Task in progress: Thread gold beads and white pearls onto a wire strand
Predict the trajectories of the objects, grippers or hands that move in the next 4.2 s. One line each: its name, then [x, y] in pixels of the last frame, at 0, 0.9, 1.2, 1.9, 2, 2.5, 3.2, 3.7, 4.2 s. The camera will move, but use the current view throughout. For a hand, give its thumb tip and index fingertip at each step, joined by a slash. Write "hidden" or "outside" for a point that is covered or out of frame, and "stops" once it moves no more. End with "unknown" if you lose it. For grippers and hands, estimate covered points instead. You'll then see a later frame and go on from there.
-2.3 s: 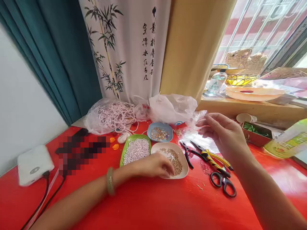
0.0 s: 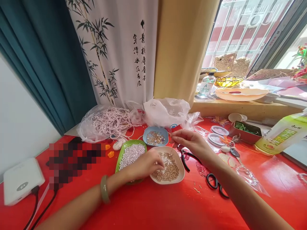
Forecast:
thin beading wire strand: [171, 136] [160, 149] [159, 147] [159, 147] [158, 148] [160, 145] [161, 145] [160, 146] [159, 149]
white pearl: hidden hidden hidden hidden hidden hidden hidden [147, 140] [156, 146]
left hand: [165, 169]/[165, 171] [157, 146]/[158, 142] [157, 146]/[157, 143] [157, 147]/[158, 144] [158, 147]/[158, 143] [143, 149]/[145, 148] [142, 152]/[144, 152] [149, 140]/[148, 143] [155, 146]/[155, 143]
right hand: [173, 138]/[172, 139] [163, 151]/[162, 156] [162, 151]/[162, 154] [161, 150]/[161, 155] [160, 150]/[161, 155] [162, 144]/[163, 148] [162, 143]/[163, 144] [160, 146]/[163, 150] [161, 153]/[162, 155]

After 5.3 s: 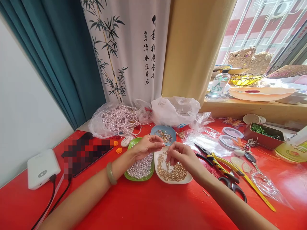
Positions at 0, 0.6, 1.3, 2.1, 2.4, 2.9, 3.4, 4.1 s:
thin beading wire strand: [167, 148] [168, 148] [166, 150] [166, 148] [166, 142] [172, 141] [187, 131] [185, 132]
left hand: [163, 145]/[162, 142] [165, 148]/[163, 143] [165, 151]/[164, 147] [167, 147]/[168, 146] [164, 141]/[165, 141] [166, 143]/[167, 136] [165, 154]/[170, 154] [172, 170]/[170, 171]
right hand: [169, 153]/[171, 156] [169, 154]/[170, 155] [168, 154]/[170, 156] [166, 149]/[164, 151] [168, 150]/[166, 148] [174, 142]/[173, 146] [192, 130]/[188, 133] [188, 133]/[186, 136]

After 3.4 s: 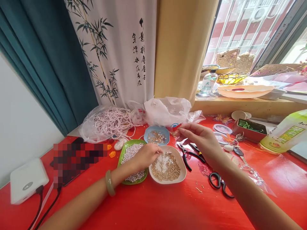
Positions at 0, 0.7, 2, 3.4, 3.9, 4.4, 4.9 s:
thin beading wire strand: [177, 130] [175, 132] [166, 147] [166, 146] [161, 156] stops
left hand: [159, 155]/[164, 155] [165, 170]/[163, 171] [167, 148]/[167, 148] [160, 147]/[158, 145] [160, 154]/[160, 153] stops
right hand: [181, 130]/[178, 133] [178, 132]/[177, 135] [167, 151]/[164, 148] [179, 147]/[178, 147] [192, 150]/[187, 152] unknown

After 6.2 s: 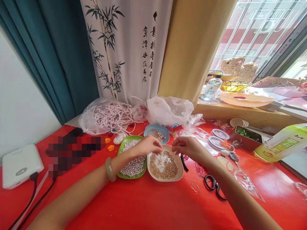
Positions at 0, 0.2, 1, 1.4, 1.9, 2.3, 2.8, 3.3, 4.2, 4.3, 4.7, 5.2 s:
thin beading wire strand: [167, 149] [168, 148] [165, 143] [165, 144] [165, 144] [166, 144] [167, 144] [166, 144] [177, 145] [177, 146] [177, 144] [171, 137]
left hand: [163, 151]/[163, 152] [164, 149]/[164, 149] [164, 140]/[165, 139] [165, 141]/[165, 140] [166, 142]/[165, 141] [166, 143]/[166, 142] [167, 143]/[167, 141] [167, 141]/[167, 142] [135, 116]/[137, 115] [135, 116]/[137, 116] [141, 119]/[140, 119] [167, 137]/[166, 138]
right hand: [174, 149]/[174, 150] [172, 146]/[173, 149] [166, 145]/[168, 150] [166, 145]/[169, 150] [165, 144]/[169, 150] [166, 145]/[169, 151] [167, 146]/[170, 150] [166, 145]/[166, 146] [179, 147]/[178, 152] [179, 147]/[177, 153] [180, 146]/[181, 152] [177, 141]/[171, 138]

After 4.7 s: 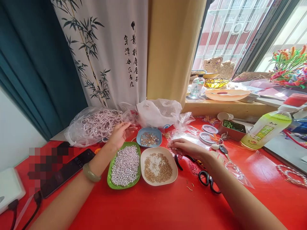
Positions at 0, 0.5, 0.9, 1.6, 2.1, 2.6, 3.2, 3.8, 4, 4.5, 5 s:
thin beading wire strand: [168, 145] [160, 139] [162, 146] [166, 137] [159, 146] [158, 148] stops
left hand: [130, 125]/[130, 124] [156, 139]/[155, 141] [158, 149]/[160, 149] [161, 178]/[162, 179] [157, 148]/[157, 148] [155, 143]/[154, 142] [156, 145]/[155, 143] [156, 145]/[155, 143] [156, 144]/[154, 143] [153, 155]/[156, 154] [157, 155]/[159, 155]
right hand: [172, 146]/[173, 152] [165, 142]/[160, 140] [165, 145]/[165, 148] [169, 139]/[167, 139] [162, 146]/[162, 149] [162, 149]/[161, 153] [161, 150]/[160, 153] [161, 149]/[160, 152] [159, 148]/[159, 152] [160, 146]/[161, 149] [160, 147]/[160, 150]

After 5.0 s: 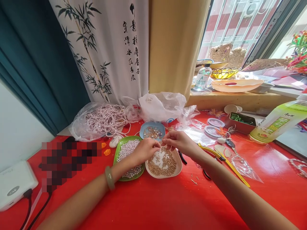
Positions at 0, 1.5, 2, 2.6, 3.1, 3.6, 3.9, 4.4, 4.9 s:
thin beading wire strand: [161, 143] [160, 141] [160, 140] [163, 138] [174, 123] [179, 123] [156, 141] [157, 139] [158, 139]
small gold bead: hidden hidden hidden hidden hidden [165, 152] [156, 135] stops
left hand: [161, 149]/[162, 149] [161, 141]/[159, 137] [161, 138]/[161, 138] [168, 168]/[171, 162] [166, 167]/[167, 169] [167, 152]/[166, 151] [155, 135]/[155, 133] [156, 136]/[157, 135] [156, 137]/[157, 136]
right hand: [164, 141]/[164, 144] [162, 142]/[162, 146] [161, 143]/[160, 145] [163, 137]/[164, 140] [177, 123]/[174, 125] [186, 119]/[183, 117] [156, 141]/[157, 146] [159, 141]/[160, 147] [160, 141]/[160, 147]

